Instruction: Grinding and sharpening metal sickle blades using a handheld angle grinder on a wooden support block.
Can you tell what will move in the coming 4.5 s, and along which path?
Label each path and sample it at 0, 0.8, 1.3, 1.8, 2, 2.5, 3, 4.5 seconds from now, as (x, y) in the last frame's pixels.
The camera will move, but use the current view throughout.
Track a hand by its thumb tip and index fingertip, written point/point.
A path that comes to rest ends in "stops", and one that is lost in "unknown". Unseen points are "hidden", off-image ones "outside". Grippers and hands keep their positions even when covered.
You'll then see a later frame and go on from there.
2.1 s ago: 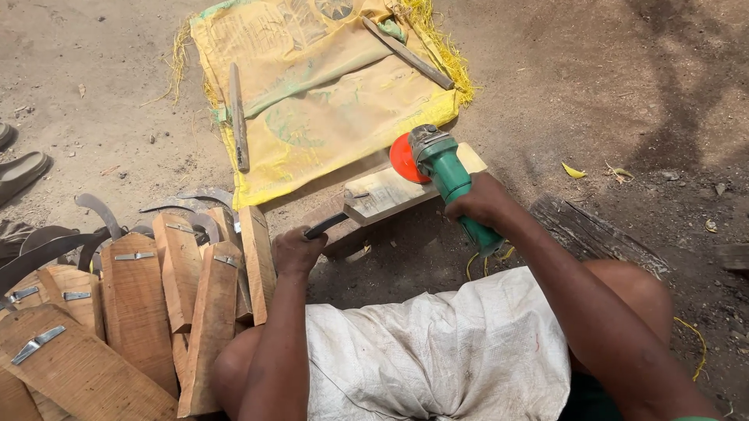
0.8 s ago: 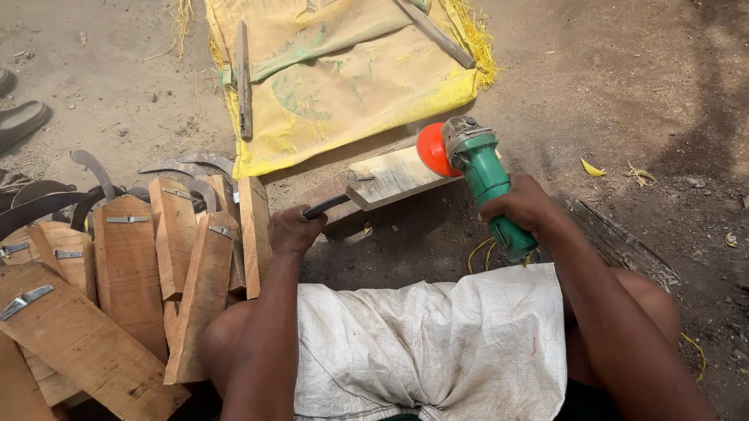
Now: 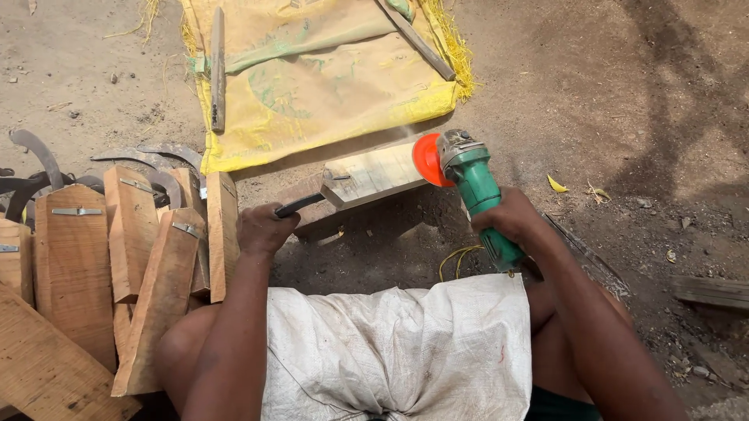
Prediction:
green angle grinder with orange disc: (474, 185) (470, 162) (489, 148) (493, 152) (499, 175) (406, 162) (485, 147) (460, 134)
curved blade on pale wooden base: (374, 175) (367, 171) (376, 166) (377, 165) (375, 168) (359, 178) (377, 165) (373, 179)
right hand: (476, 227)/(479, 211) (474, 199)/(478, 186) (486, 181)/(491, 177) (496, 189)/(495, 185) (502, 209)/(501, 198) (420, 208)/(423, 192) (479, 188)/(485, 178) (472, 168)/(474, 160)

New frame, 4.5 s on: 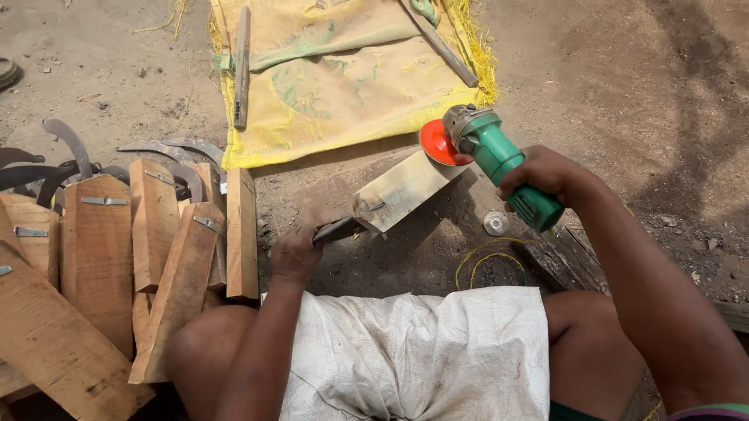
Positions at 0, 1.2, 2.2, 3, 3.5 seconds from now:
green angle grinder with orange disc: (494, 154) (520, 159) (496, 208) (486, 183) (535, 176)
curved blade on pale wooden base: (400, 192) (408, 188) (400, 172) (391, 165) (401, 156)
left hand: (325, 229)/(313, 230) (329, 225)/(315, 233) (338, 223)/(328, 230) (340, 225)/(331, 235) (335, 226)/(327, 239)
right hand: (505, 189)/(505, 181) (522, 186)/(522, 185) (489, 241)/(491, 229) (481, 229)/(490, 213) (525, 204)/(524, 199)

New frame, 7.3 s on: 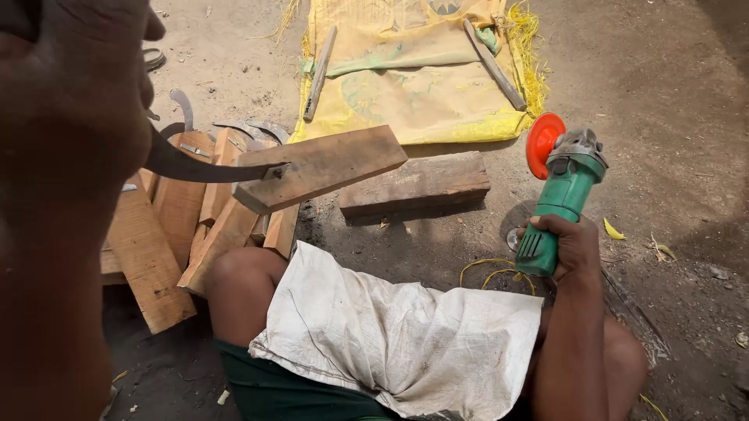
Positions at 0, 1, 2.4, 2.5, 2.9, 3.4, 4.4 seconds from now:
green angle grinder with orange disc: (564, 191) (491, 177) (428, 173) (421, 177) (463, 187) (529, 191) (507, 178)
curved blade on brown wooden base: hidden (399, 155) (435, 160) (435, 163) (403, 176) (418, 173) (418, 170)
right hand: (537, 220)/(539, 214) (481, 213)/(496, 203) (428, 207)/(441, 194) (424, 211)/(435, 197) (460, 224)/(476, 216) (513, 224)/(535, 220) (494, 211)/(518, 205)

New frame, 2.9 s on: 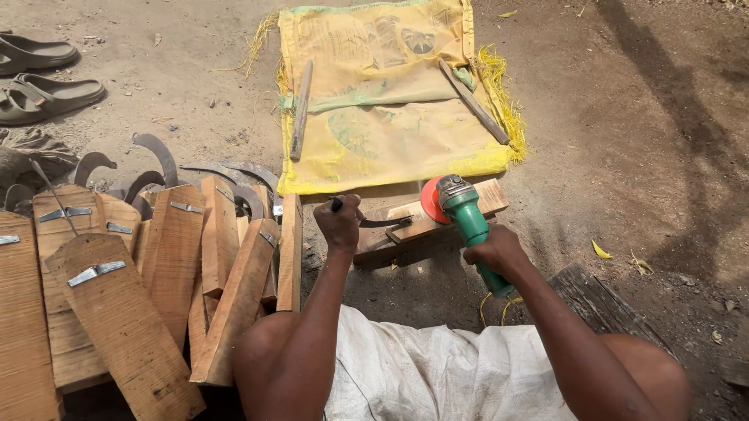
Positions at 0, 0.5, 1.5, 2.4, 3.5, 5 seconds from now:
green angle grinder with orange disc: (467, 222) (524, 221) (502, 209) (495, 230) (468, 263) (576, 200)
curved blade on brown wooden base: (415, 218) (432, 214) (431, 211) (430, 204) (442, 198) (458, 202)
left hand: (353, 196)/(360, 207) (354, 197)/(360, 207) (354, 193)/(360, 206) (350, 187)/(355, 204) (368, 190)/(369, 216) (362, 194)/(369, 216)
right hand: (470, 259)/(480, 249) (515, 254)/(530, 248) (494, 242)/(513, 234) (493, 269)/(506, 254) (483, 306)/(486, 285) (554, 238)/(572, 235)

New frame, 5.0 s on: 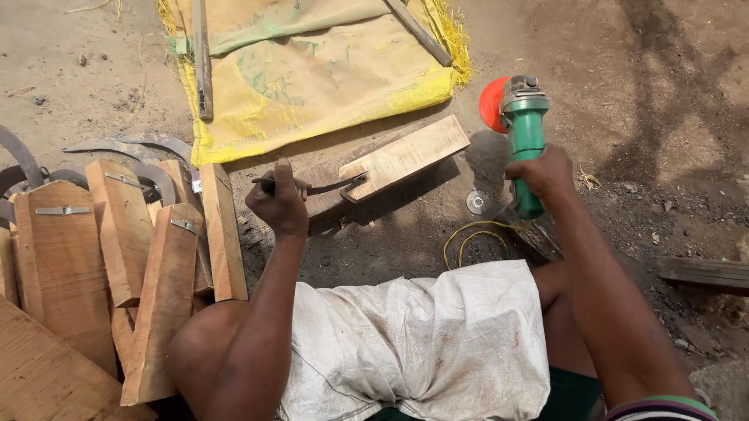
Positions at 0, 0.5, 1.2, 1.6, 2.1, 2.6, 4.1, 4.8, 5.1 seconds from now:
green angle grinder with orange disc: (525, 136) (427, 177) (467, 195) (422, 233) (490, 169) (416, 180) (516, 159) (419, 182) (459, 160)
curved blade on brown wooden base: (396, 161) (386, 173) (389, 176) (390, 172) (394, 172) (394, 185) (389, 177) (365, 182) (374, 180)
left hand: (285, 171)/(299, 194) (298, 164)/(312, 186) (289, 176)/(296, 203) (282, 174)/(296, 202) (289, 179)/(300, 205) (291, 184)/(301, 207) (351, 249)/(353, 263) (347, 243)/(346, 262) (348, 245)/(347, 265)
right hand: (507, 181)/(525, 174) (436, 217)/(448, 197) (473, 234)/(484, 219) (442, 278)/(443, 254) (490, 211)/(505, 200) (427, 219)/(442, 204) (506, 193)/(512, 181) (424, 226)/(434, 201) (460, 203)/(474, 184)

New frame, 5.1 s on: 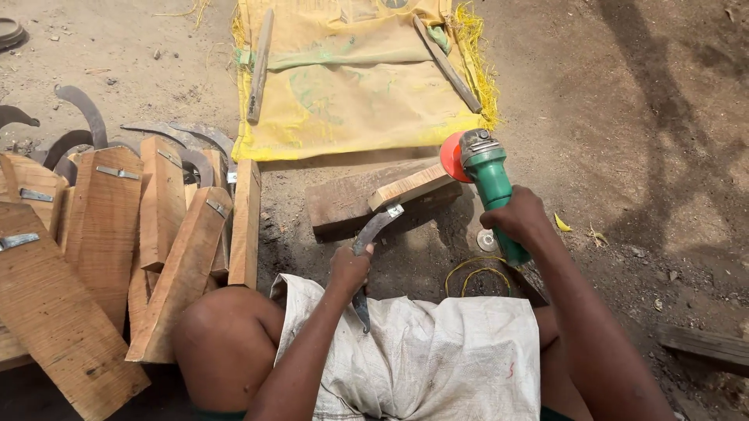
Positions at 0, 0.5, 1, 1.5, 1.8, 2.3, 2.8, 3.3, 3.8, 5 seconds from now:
green angle grinder with orange disc: (491, 182) (503, 183) (457, 206) (515, 185) (537, 179) (525, 200) (431, 216) (513, 191) (509, 210) (534, 201)
curved blade on brown wooden base: (407, 188) (413, 187) (402, 192) (420, 187) (430, 186) (426, 185) (439, 187) (425, 197) (421, 213) (407, 207)
left hand: (372, 245)/(367, 264) (374, 245)/(369, 264) (373, 247)/(369, 260) (374, 248)/(371, 260) (378, 250)/(375, 259) (382, 248)/(380, 264) (373, 253)/(369, 266) (372, 255)/(368, 266) (359, 262)/(365, 267) (276, 177)/(297, 186)
right hand: (487, 223)/(502, 208) (498, 218)/(512, 207) (462, 252)/(474, 229) (511, 227)/(528, 210) (529, 215)/(545, 206) (516, 235)/(521, 222) (445, 263)/(449, 237) (509, 233)/(520, 215) (503, 235)/(503, 226) (527, 241)/(533, 228)

